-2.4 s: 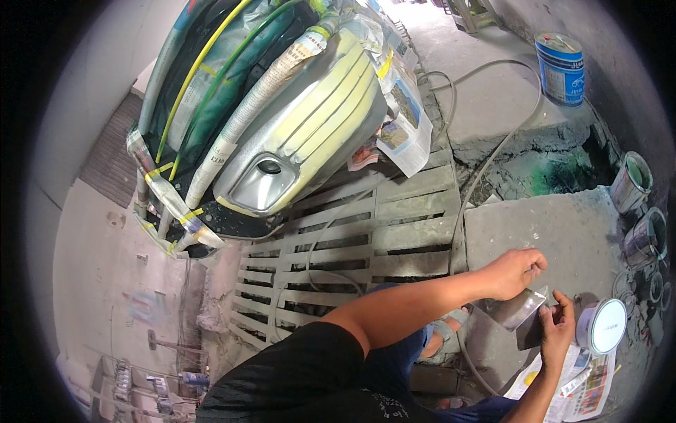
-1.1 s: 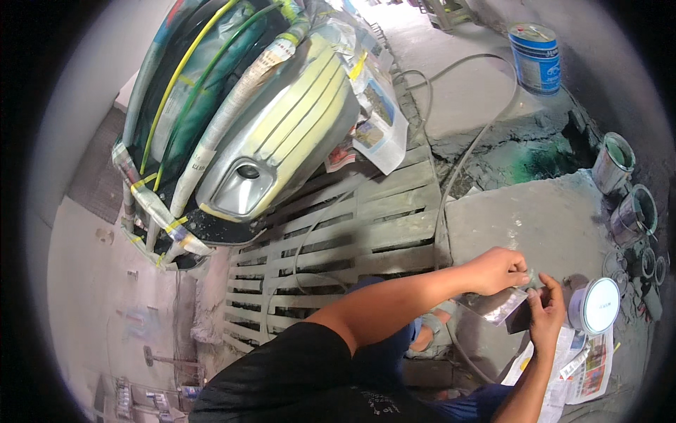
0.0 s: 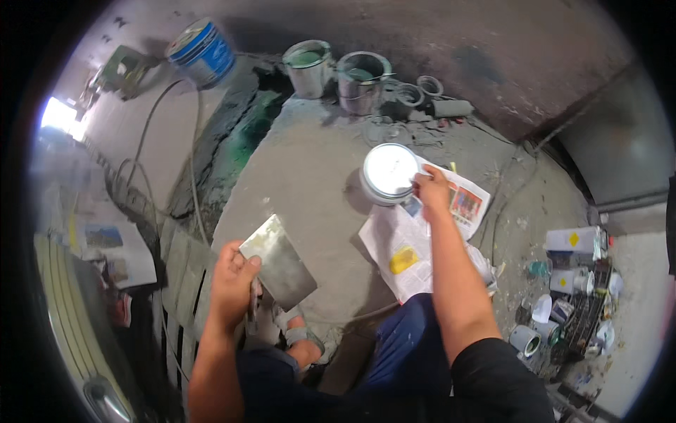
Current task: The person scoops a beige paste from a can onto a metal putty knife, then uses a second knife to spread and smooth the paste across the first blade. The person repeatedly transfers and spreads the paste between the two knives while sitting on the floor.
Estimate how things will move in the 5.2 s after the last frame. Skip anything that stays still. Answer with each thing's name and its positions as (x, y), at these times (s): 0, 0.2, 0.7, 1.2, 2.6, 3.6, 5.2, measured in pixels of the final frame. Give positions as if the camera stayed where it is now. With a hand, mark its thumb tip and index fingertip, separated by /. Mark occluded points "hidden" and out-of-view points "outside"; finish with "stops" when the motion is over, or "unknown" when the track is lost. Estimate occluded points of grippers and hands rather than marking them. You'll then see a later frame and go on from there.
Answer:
wide metal putty knife: (254, 300) (259, 307) (250, 313) (256, 299) (334, 239) (343, 228) (340, 231)
dark stained metal putty knife: (279, 262) (278, 264) (275, 275) (295, 263) (410, 225) (382, 179) (384, 184)
round metal can lid: (391, 169) (391, 169) (396, 163) (447, 267) hidden (433, 271) (433, 271)
left hand: (256, 258)/(255, 249) (255, 264)/(251, 251) (243, 259)/(247, 263) (257, 237)/(261, 249) (372, 227)/(367, 231) (357, 207)/(362, 191) (350, 212)/(368, 195)
right hand: (409, 176)/(414, 166) (424, 181)/(430, 171) (423, 168)/(435, 152) (446, 283)/(442, 267) (428, 229)/(420, 213) (395, 177)/(392, 167) (379, 177)/(377, 175)

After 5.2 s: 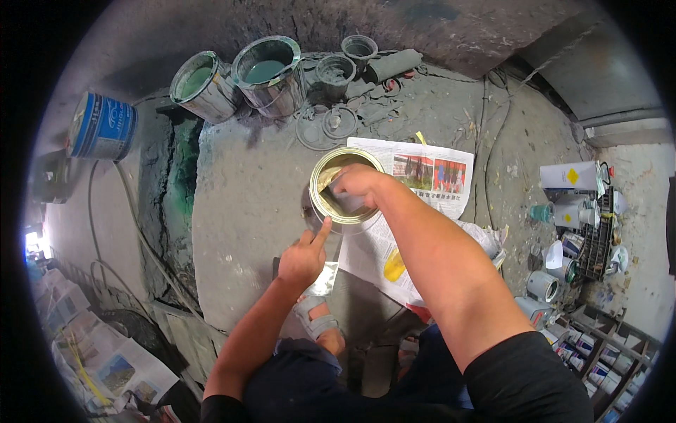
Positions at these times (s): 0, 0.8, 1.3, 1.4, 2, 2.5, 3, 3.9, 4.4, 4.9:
wide metal putty knife: (317, 277) (313, 273) (301, 260) (306, 260) (371, 334) (396, 401) (420, 385) (429, 392) (415, 352) (425, 394)
dark stained metal putty knife: (344, 196) (369, 180) (406, 187) (412, 195) (527, 347) (503, 387) (496, 316) (496, 321) (594, 374) (507, 364)
left hand: (319, 249)/(330, 222) (320, 241)/(312, 227) (293, 246)/(293, 234) (298, 248)/(297, 232) (356, 342)/(370, 277) (399, 408)/(415, 348) (418, 394)/(423, 336) (428, 398)/(451, 375) (392, 375)/(394, 317) (408, 411)/(418, 357)
right hand: (336, 191)/(332, 187) (381, 179)/(370, 157) (430, 198)/(422, 157) (442, 209)/(438, 166) (530, 338)/(572, 362) (516, 361)/(533, 417) (514, 302)/(537, 358) (521, 327)/(547, 239) (579, 362)/(625, 380) (523, 339)/(539, 407)

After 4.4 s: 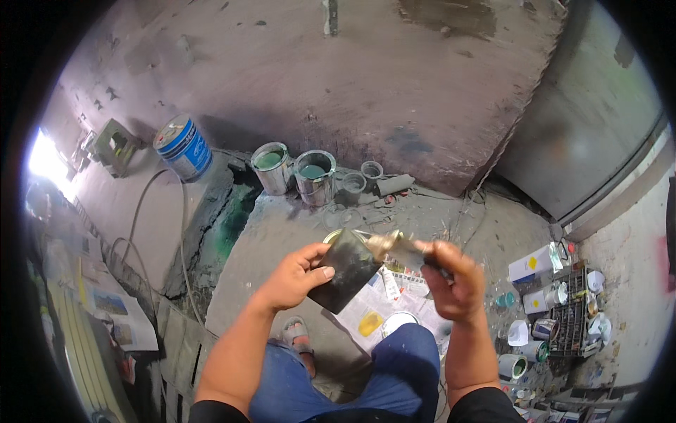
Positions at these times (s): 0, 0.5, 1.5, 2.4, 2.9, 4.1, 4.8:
wide metal putty knife: (344, 271) (343, 281) (349, 259) (355, 258) (340, 282) (346, 254) (324, 247)
dark stained metal putty knife: (410, 253) (372, 257) (377, 282) (388, 259) (374, 261) (385, 264) (416, 270)
left hand: (332, 271)/(339, 253) (333, 277)/(342, 258) (339, 260)/(340, 240) (346, 274)/(356, 248) (334, 273)/(347, 251) (341, 255)/(333, 236) (317, 248)/(311, 227)
right hand: (421, 272)/(428, 248) (402, 282)/(385, 269) (384, 277)/(386, 244) (399, 259)/(413, 219) (408, 282)/(394, 270) (392, 290)/(403, 255) (429, 273)/(442, 242)

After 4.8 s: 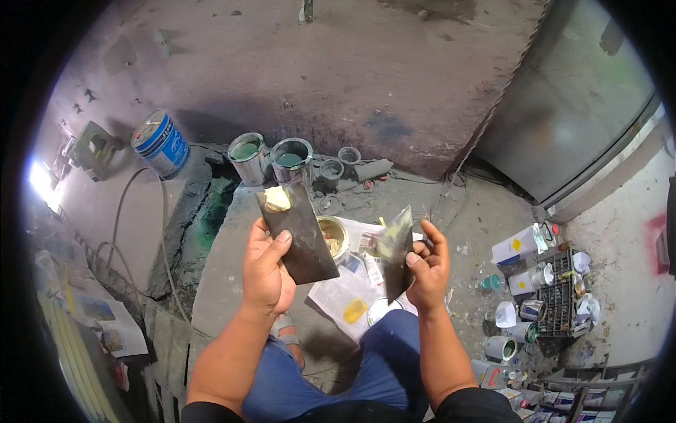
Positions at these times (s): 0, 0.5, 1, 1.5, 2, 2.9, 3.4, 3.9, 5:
wide metal putty knife: (298, 233) (355, 257) (333, 243) (318, 225) (343, 243) (330, 265) (301, 238) (306, 232) (327, 239)
dark stained metal putty knife: (395, 254) (395, 275) (380, 265) (393, 262) (380, 246) (376, 247) (370, 281) (332, 282) (356, 260)
left hand: (291, 235)/(284, 214) (345, 256)/(341, 233) (326, 249)/(319, 227) (313, 238)/(306, 213) (339, 262)/(352, 232) (324, 262)/(336, 238) (297, 228)/(323, 205) (305, 233)/(337, 216) (321, 256)/(327, 228)
right hand: (409, 256)/(421, 224) (391, 264)/(368, 239) (379, 247)/(380, 226) (405, 263)/(416, 229) (394, 249)/(404, 209) (395, 279)/(381, 263) (385, 282)/(395, 239) (350, 278)/(355, 233) (370, 264)/(379, 230)

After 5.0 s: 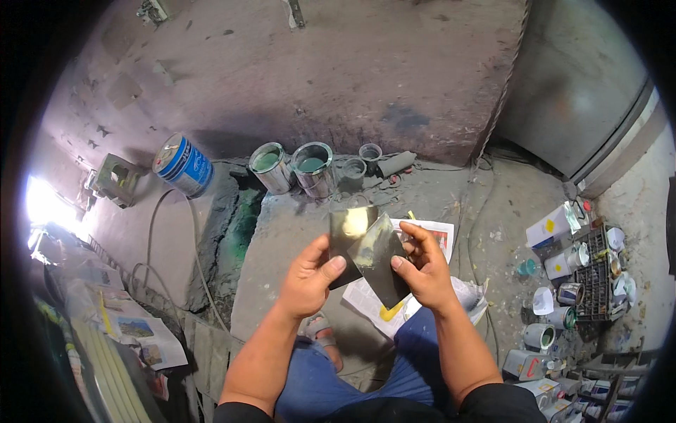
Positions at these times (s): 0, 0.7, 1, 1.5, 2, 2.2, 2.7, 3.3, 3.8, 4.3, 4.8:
wide metal putty knife: (346, 243) (350, 269) (349, 270) (286, 233) (290, 272) (287, 276) (285, 277) (283, 276) (282, 279) (280, 284) (280, 286)
dark stained metal putty knife: (380, 260) (373, 241) (386, 241) (437, 256) (369, 236) (361, 236) (373, 222) (349, 209) (352, 234) (347, 244) (348, 247)
left hand: (342, 260)/(346, 232) (338, 265)/(348, 241) (338, 266)/(347, 243) (271, 238)/(276, 218) (281, 275)/(284, 262) (279, 278)/(282, 266) (278, 279)/(281, 267) (275, 278)/(279, 267) (274, 281)/(278, 270) (273, 286)/(274, 273) (273, 287)/(274, 275)
right hand: (394, 263)/(401, 227) (408, 267)/(391, 254) (413, 265)/(392, 258) (445, 263)/(457, 229) (383, 243)/(376, 215) (369, 240)/(365, 218) (384, 220)/(385, 209) (366, 205)/(361, 192) (362, 239)/(355, 228) (358, 248)/(346, 237) (359, 245)/(344, 239)

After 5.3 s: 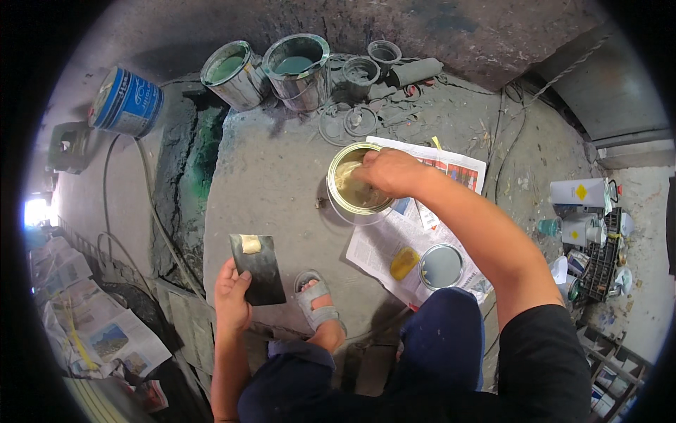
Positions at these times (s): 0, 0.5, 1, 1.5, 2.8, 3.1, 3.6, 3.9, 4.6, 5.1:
wide metal putty knife: (259, 270) (263, 268) (264, 271) (270, 268) (396, 290) (425, 324) (457, 361) (487, 366) (565, 347) (529, 348)
dark stained metal putty knife: (361, 188) (352, 193) (349, 188) (352, 185) (525, 330) (555, 361) (565, 345) (584, 320) (617, 241) (568, 305)
left hand: (250, 274)/(248, 254) (254, 274)/(252, 251) (254, 277)/(252, 256) (259, 274)/(257, 250) (376, 285)/(401, 223) (415, 328)/(449, 255) (453, 368)/(494, 293) (459, 381)/(510, 324) (517, 379)/(575, 343) (507, 355)/(565, 338)
right hand: (374, 185)/(362, 179) (362, 194)/(351, 190) (362, 188)/(352, 181) (361, 181)/(359, 170) (552, 318)/(591, 359) (563, 343)/(585, 400) (557, 328)/(598, 384) (575, 306)/(614, 357) (614, 277)/(639, 216) (586, 320)/(613, 228)

